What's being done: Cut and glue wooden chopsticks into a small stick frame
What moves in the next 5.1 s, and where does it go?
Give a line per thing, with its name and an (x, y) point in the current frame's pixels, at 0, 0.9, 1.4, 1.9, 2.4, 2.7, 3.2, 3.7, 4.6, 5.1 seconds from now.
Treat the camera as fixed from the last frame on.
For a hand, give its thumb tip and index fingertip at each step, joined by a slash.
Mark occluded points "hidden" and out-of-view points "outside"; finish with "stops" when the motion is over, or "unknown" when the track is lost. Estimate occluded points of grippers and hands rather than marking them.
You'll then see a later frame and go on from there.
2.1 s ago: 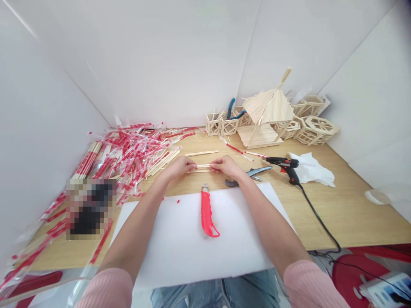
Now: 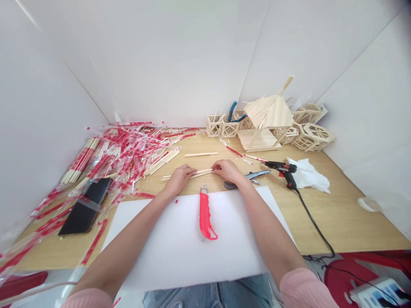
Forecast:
left hand: (197, 172)/(200, 173) (197, 175)/(199, 174) (197, 176)/(199, 175) (196, 176)/(198, 175) (197, 177)/(199, 176) (197, 177)/(197, 177) (197, 177)/(198, 178) (197, 178)/(198, 178) (196, 177)/(198, 179) (185, 181)/(189, 179)

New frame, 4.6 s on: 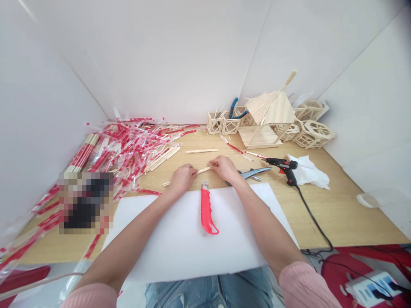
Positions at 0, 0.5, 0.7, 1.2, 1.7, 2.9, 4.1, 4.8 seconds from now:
single wooden stick: (202, 171) (197, 173) stops
left hand: (197, 174)/(199, 175) (187, 177)/(190, 175) (171, 181)/(175, 178) (172, 180)/(175, 178) (174, 178)/(175, 178) (181, 171)/(184, 170) stops

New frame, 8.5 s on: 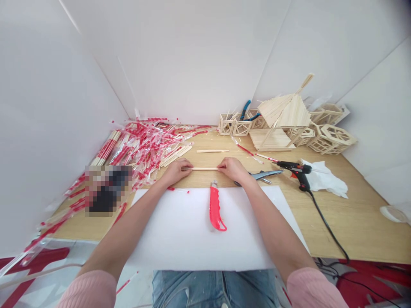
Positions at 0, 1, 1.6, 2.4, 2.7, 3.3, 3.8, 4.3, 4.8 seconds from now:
pair of wooden chopsticks: (204, 169) (204, 160) (206, 152) (211, 154) (198, 158) (188, 170) (187, 172) (186, 173) (191, 173)
gray and black cutting pliers: (259, 175) (259, 175) (259, 175) (253, 179) (229, 179) (215, 175) (213, 181) (214, 182) (217, 181)
left hand: (192, 170)/(194, 169) (192, 167)/(192, 166) (196, 166)/(197, 165) (200, 169)/(201, 167) (199, 168)/(197, 164) (200, 172)/(200, 169) (199, 180)/(198, 176) (198, 183)/(198, 179) (205, 181)/(205, 178)
right hand: (220, 169)/(217, 168) (217, 159)/(217, 151) (231, 168)/(233, 172) (264, 192)/(259, 178) (235, 193)/(235, 182) (221, 190)/(224, 177) (220, 194)/(223, 181) (222, 195)/(223, 184) (221, 190)/(227, 191)

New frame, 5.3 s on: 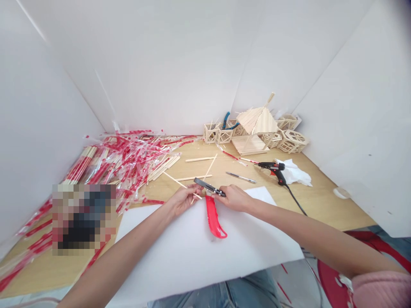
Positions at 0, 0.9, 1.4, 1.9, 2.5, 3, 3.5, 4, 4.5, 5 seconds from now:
pair of wooden chopsticks: (184, 186) (178, 174) (181, 163) (188, 176) (201, 198) (187, 174) (196, 175) (206, 172) (203, 176) (205, 173)
gray and black cutting pliers: (211, 187) (220, 166) (198, 160) (203, 159) (207, 174) (213, 157) (207, 166) (216, 167) (214, 167) (218, 157)
left hand: (201, 191)/(200, 187) (197, 179)/(196, 179) (185, 177)/(186, 175) (155, 166)/(160, 158) (188, 180)/(194, 180) (197, 184)/(197, 187) (202, 188)/(203, 193) (203, 189)/(206, 186) (205, 194)/(206, 202) (200, 186)/(207, 189)
right hand: (214, 196)/(222, 198) (219, 179)/(220, 179) (207, 163)/(205, 160) (214, 164)/(211, 161) (199, 184)/(201, 182) (202, 171)/(204, 166) (197, 182)/(200, 174) (203, 181)/(204, 176) (202, 181)/(204, 175) (203, 172)/(208, 169)

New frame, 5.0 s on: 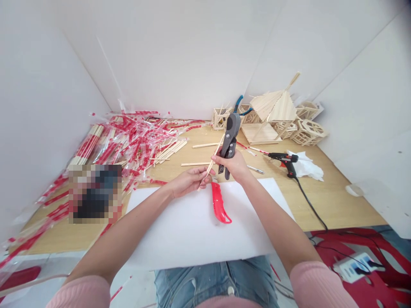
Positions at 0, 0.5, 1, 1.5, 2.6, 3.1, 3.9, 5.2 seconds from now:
pair of wooden chopsticks: (214, 158) (206, 165) (200, 170) (200, 159) (207, 164) (204, 163) (181, 158) (197, 160)
gray and black cutting pliers: (229, 143) (217, 147) (213, 154) (225, 154) (216, 169) (212, 167) (219, 141) (239, 150)
left hand: (208, 172)/(215, 175) (208, 172)/(209, 172) (205, 170)/(208, 170) (202, 165)/(205, 165) (204, 174)/(210, 171) (204, 172)/(208, 171) (177, 147)/(178, 147) (193, 156)/(196, 154)
right hand: (212, 158)/(217, 154) (208, 160)/(208, 150) (205, 165)/(206, 152) (231, 163)/(227, 157) (231, 175)/(231, 170) (225, 174)/(228, 170) (220, 149)/(228, 147) (195, 162)/(194, 163)

